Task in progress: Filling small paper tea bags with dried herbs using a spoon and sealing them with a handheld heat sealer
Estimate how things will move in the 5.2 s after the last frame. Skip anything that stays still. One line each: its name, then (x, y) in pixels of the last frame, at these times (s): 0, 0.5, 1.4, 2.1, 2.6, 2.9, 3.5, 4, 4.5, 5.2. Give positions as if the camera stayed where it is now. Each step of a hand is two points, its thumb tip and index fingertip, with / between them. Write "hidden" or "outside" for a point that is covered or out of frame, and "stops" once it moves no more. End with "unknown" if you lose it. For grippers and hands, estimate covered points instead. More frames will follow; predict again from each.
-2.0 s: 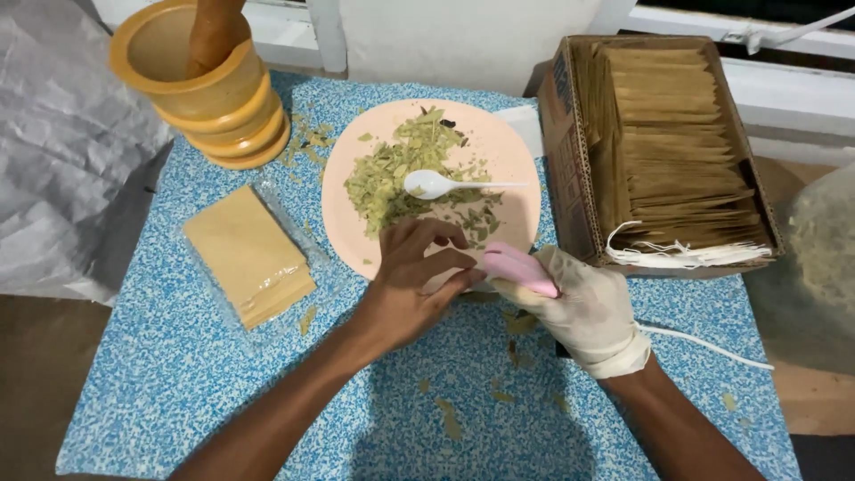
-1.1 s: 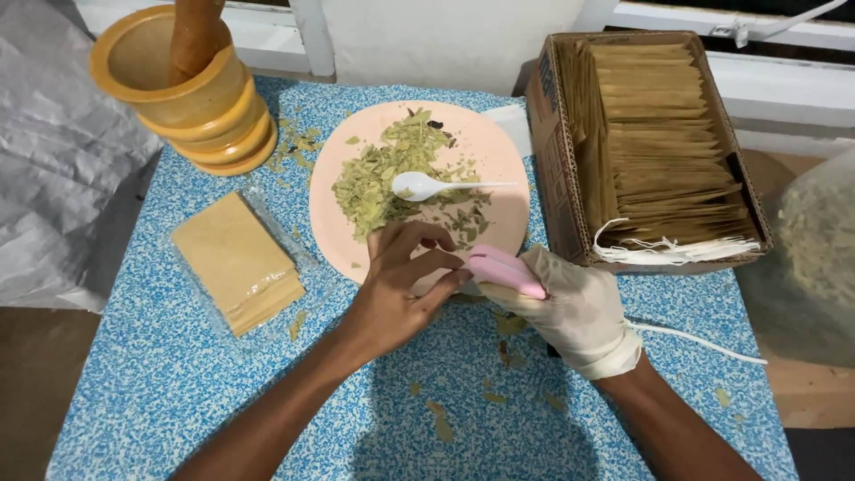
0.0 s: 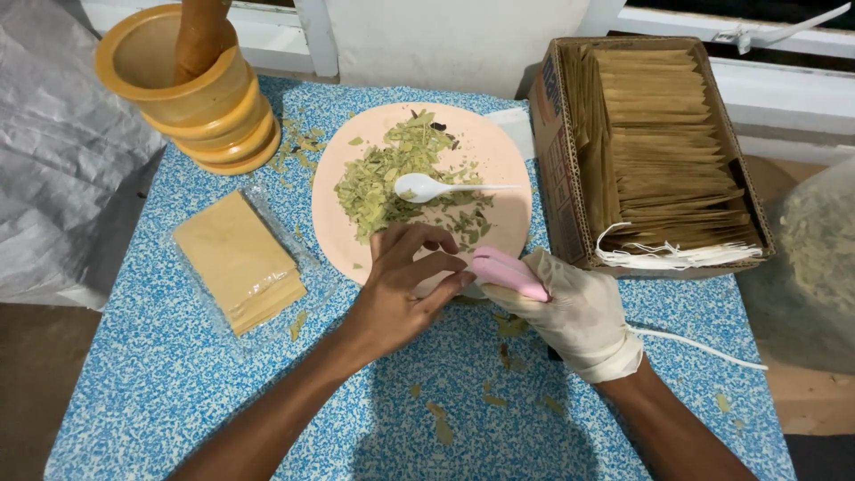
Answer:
pink handheld heat sealer: (526, 281) (523, 280) (526, 281) (526, 281) (524, 279) (527, 274) (657, 346) (684, 356) (699, 366) (699, 366)
white filled tea bag: (468, 282) (466, 280) (468, 282) (468, 282) (469, 281) (468, 276) (482, 259) (484, 260) (477, 244) (472, 250)
left hand: (466, 275)/(459, 276) (466, 277)/(459, 276) (466, 275)/(459, 276) (467, 276)/(460, 275) (465, 274)/(461, 275) (464, 273)/(459, 273) (457, 269)/(453, 257) (458, 270)/(454, 257) (447, 254)/(446, 243) (468, 275)/(423, 184)
right hand: (493, 288)/(529, 282) (492, 292)/(525, 285) (495, 289)/(531, 288) (496, 287)/(527, 286) (490, 290)/(523, 287) (492, 285)/(524, 267) (604, 371)/(621, 288) (637, 365)/(671, 300) (486, 320)/(519, 227) (462, 257)/(454, 246)

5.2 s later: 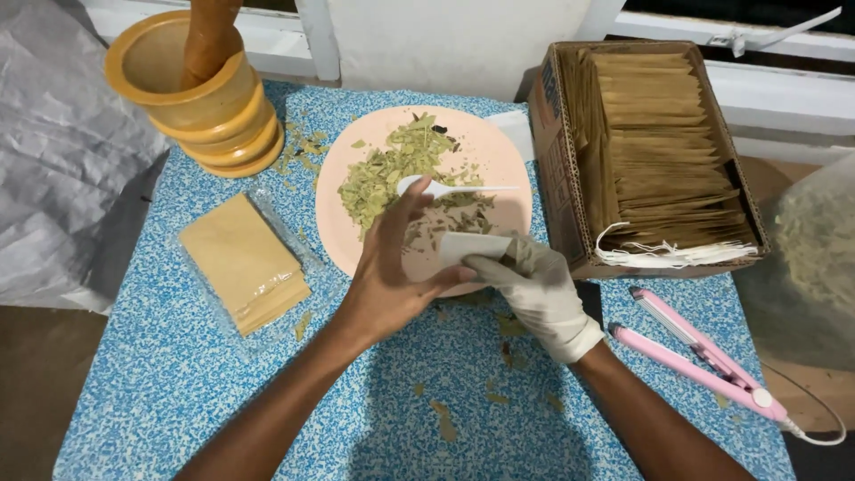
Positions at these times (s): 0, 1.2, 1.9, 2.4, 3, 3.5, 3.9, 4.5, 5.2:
white filled tea bag: (473, 249) (410, 179) (392, 188) (388, 187) (385, 188) (378, 182) (371, 176) (395, 197) (450, 253)
brown paper envelope: hidden hidden hidden hidden hidden hidden hidden (419, 274) (467, 306)
left hand: (470, 272)/(425, 184) (406, 199)/(407, 193) (392, 199)/(390, 199) (387, 201)/(387, 200) (383, 197)/(386, 199) (373, 194)/(379, 195) (370, 186)/(365, 190) (393, 213)/(395, 211) (457, 264)/(448, 271)
right hand: (463, 255)/(456, 244) (374, 294)/(381, 294) (281, 295)/(286, 317) (284, 283)/(285, 300) (298, 285)/(297, 298) (315, 294)/(310, 302) (323, 332)/(312, 317) (461, 261)/(443, 253) (488, 277)/(489, 253)

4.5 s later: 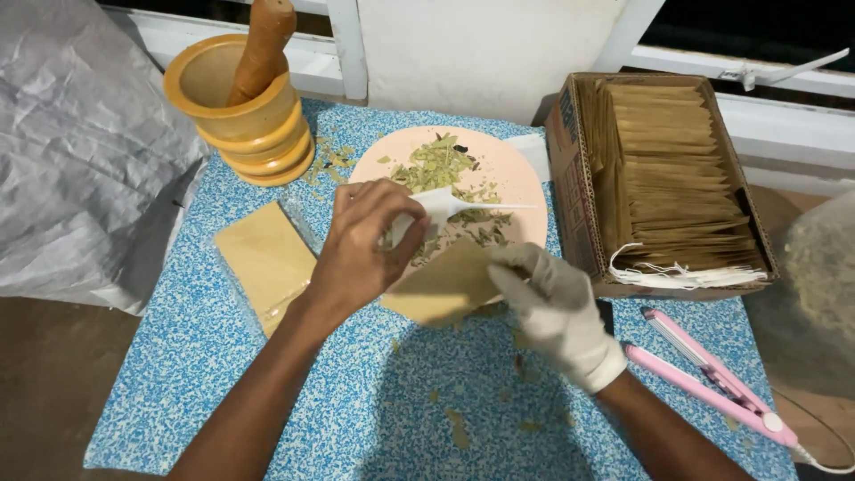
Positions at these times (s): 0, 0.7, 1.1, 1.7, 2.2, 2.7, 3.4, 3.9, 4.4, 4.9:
white filled tea bag: (425, 211) (474, 265) (478, 262) (484, 267) (485, 269) (485, 268) hidden hidden (468, 248) (447, 233)
brown paper envelope: (445, 283) (488, 316) (489, 328) (483, 325) (482, 326) (483, 323) (484, 333) (483, 334) (503, 310) (488, 212)
left hand: (422, 225)/(425, 224) (480, 276)/(471, 282) (479, 278)/(473, 278) (484, 284)/(484, 283) (485, 284)/(480, 289) (487, 287)/(484, 289) (491, 296)/(488, 301) (489, 297)/(487, 298) (475, 266)/(468, 259) (458, 246)/(445, 246)
right hand: (484, 273)/(468, 264) (508, 290)/(509, 267) (501, 288)/(503, 269) (502, 291)/(504, 275) (500, 289)/(501, 273) (510, 283)/(501, 275) (512, 299)/(504, 298) (506, 301)/(495, 292) (551, 289)/(551, 292) (519, 269)/(522, 280)

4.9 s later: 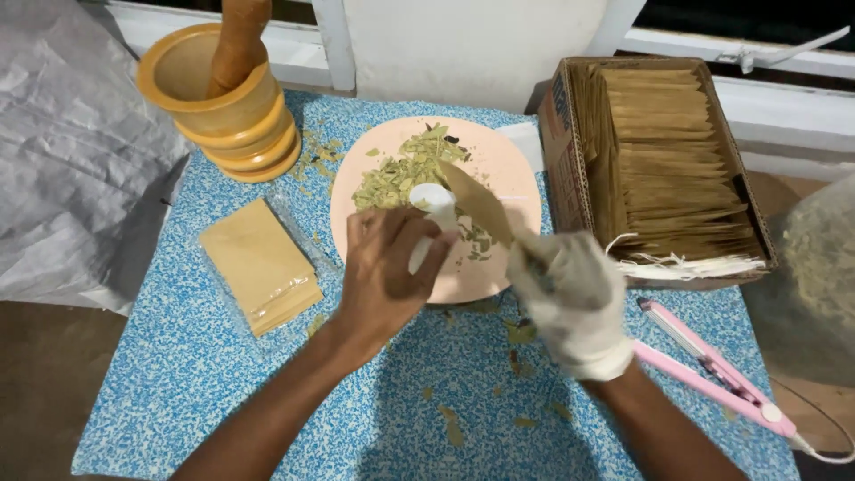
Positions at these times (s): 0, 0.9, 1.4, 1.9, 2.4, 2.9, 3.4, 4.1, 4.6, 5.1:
white filled tea bag: (437, 227) (439, 267) (440, 276) (441, 282) (444, 238) (419, 194) (421, 190) (425, 188) stops
brown paper envelope: (478, 204) (469, 227) (452, 230) (448, 234) (491, 202) (503, 218) (487, 222) (483, 218) (484, 212) (487, 221)
left hand: (449, 240)/(435, 241) (480, 261)/(461, 261) (466, 262)/(461, 269) (467, 266)/(461, 272) (453, 247)/(448, 253) (436, 223)/(425, 213) (417, 213)/(421, 213) stops
right hand: (511, 263)/(514, 274) (494, 257)/(498, 277) (489, 256)/(488, 247) (492, 261)/(482, 256) (519, 247)/(538, 228) (549, 231)/(564, 225) (532, 238)/(546, 230) (529, 246)/(541, 230) (527, 241)/(538, 218) (524, 247)/(541, 222)

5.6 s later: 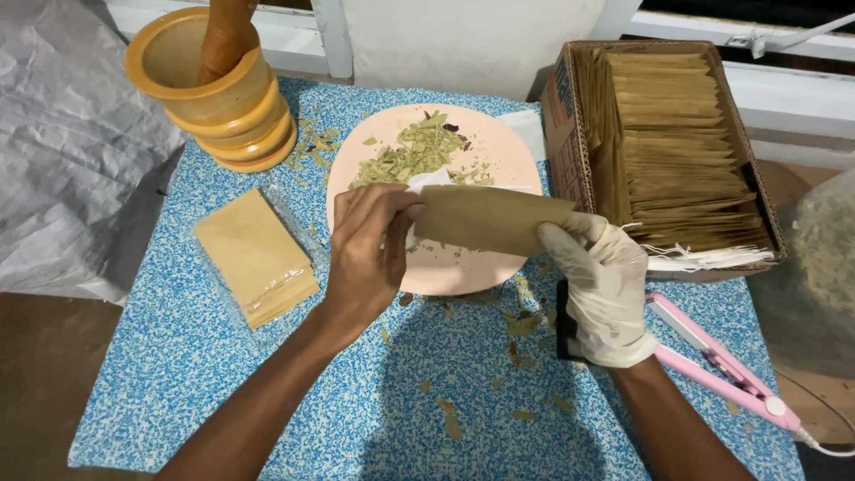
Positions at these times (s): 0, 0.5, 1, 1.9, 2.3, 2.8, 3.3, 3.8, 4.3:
white filled tea bag: (425, 183) (423, 186) (435, 191) (439, 195) (441, 193) (428, 199) (408, 200) (413, 201) (421, 204)
left hand: (413, 205)/(421, 204) (417, 207)/(424, 209) (418, 206)/(426, 205) (419, 209)/(430, 209) (425, 215)/(430, 215) (431, 224)/(433, 223) (418, 211)/(421, 215) (421, 216)/(424, 219) (428, 222)/(428, 222)
right hand: (536, 225)/(546, 209) (527, 239)/(530, 209) (519, 235)/(533, 210) (540, 241)/(540, 223) (543, 230)/(555, 217) (557, 246)/(561, 238) (553, 255)/(555, 246) (546, 273)/(547, 264) (541, 282)/(539, 271)

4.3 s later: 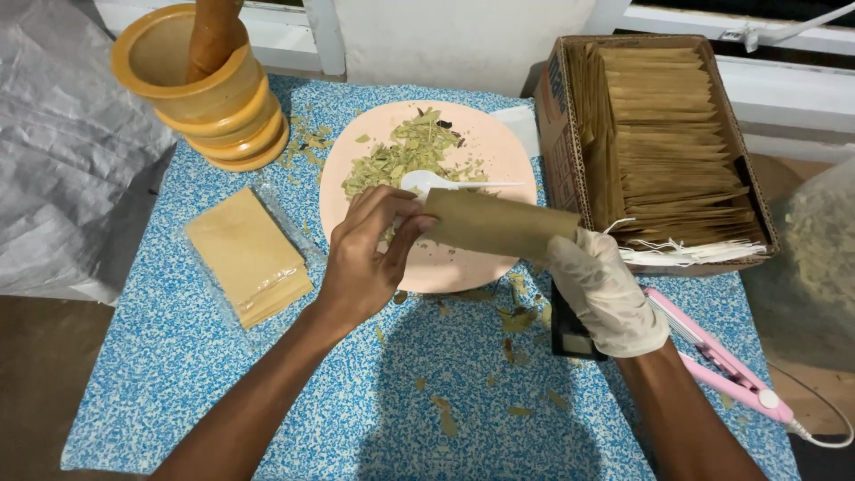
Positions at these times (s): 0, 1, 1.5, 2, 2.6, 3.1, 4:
white filled tea bag: (419, 200) (426, 211) (436, 197) (436, 197) (433, 177) (486, 223) (463, 211)
brown paper envelope: (498, 224) (509, 216) (482, 239) (483, 240) (464, 264) (459, 284) (425, 259)
left hand: (427, 218)/(427, 218) (439, 223)/(432, 219) (422, 213)/(427, 211) (420, 213)/(423, 215) (434, 232)/(428, 198) (483, 351)/(478, 240) (474, 299)/(457, 222)
right hand: (539, 278)/(537, 267) (535, 291)/(525, 280) (532, 302)/(516, 290) (520, 268)/(493, 259) (491, 263)/(452, 259) (483, 247)/(453, 242) (517, 268)/(509, 243)

